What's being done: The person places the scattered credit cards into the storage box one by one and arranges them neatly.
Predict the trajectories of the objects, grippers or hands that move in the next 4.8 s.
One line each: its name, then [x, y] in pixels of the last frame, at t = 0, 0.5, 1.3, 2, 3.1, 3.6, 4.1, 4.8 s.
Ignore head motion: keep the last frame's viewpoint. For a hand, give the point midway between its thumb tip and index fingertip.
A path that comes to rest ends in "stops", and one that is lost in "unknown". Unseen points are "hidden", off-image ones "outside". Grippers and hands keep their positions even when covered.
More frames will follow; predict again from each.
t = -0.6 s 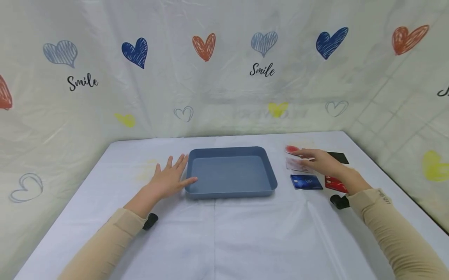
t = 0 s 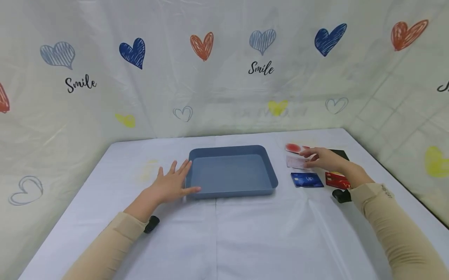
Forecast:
pale pink floral card: [299, 163] [299, 162] [299, 162] [299, 160] [290, 153] [276, 154] [268, 154] [254, 155]
right hand: [308, 161] [311, 163] [311, 164] [312, 163] [301, 154] [289, 156] [281, 156] [267, 156]

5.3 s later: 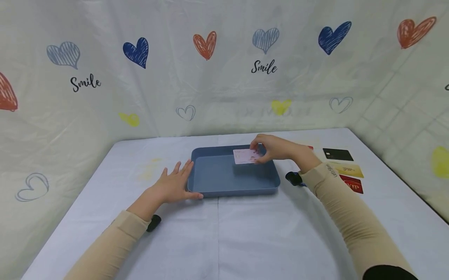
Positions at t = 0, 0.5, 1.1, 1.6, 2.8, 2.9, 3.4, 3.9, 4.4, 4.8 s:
pale pink floral card: [246, 156] [236, 154] [228, 154] [221, 155] [210, 162] stops
right hand: [259, 157] [249, 156] [239, 155] [232, 156] [221, 162] stops

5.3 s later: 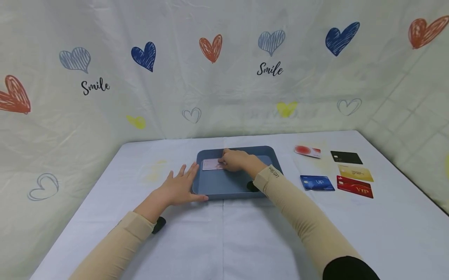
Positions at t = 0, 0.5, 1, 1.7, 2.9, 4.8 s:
right hand: [225, 165] [227, 159] [234, 155] [261, 142] [308, 139] unknown

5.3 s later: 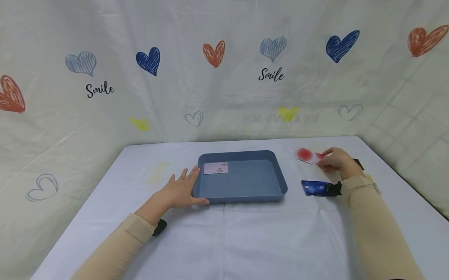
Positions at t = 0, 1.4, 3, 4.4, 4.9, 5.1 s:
white card with red circles: [309, 157] [309, 148] [293, 143] [259, 158] [247, 163] [242, 164]
right hand: [328, 161] [330, 149] [313, 143] [278, 156] [266, 161] [261, 162]

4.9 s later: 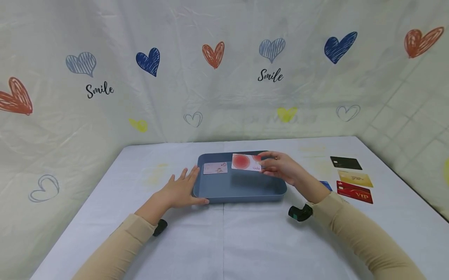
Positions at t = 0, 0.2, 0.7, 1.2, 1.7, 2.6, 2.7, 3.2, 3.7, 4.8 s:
white card with red circles: [246, 163] [242, 164] [230, 170] [223, 172] [217, 175] [215, 178] stops
right hand: [266, 160] [261, 162] [249, 166] [241, 167] [233, 170] [230, 172] [231, 172] [230, 174] [230, 178] [231, 180]

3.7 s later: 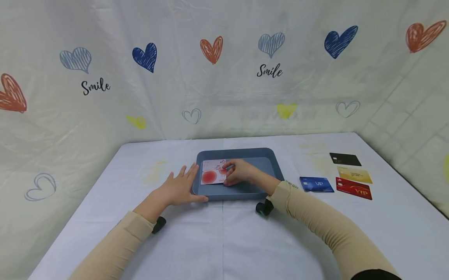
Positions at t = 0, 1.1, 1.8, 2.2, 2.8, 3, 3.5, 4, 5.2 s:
right hand: [229, 176] [230, 177] [230, 176] [233, 173] [255, 169] [263, 168] [289, 165] [309, 170] [328, 183]

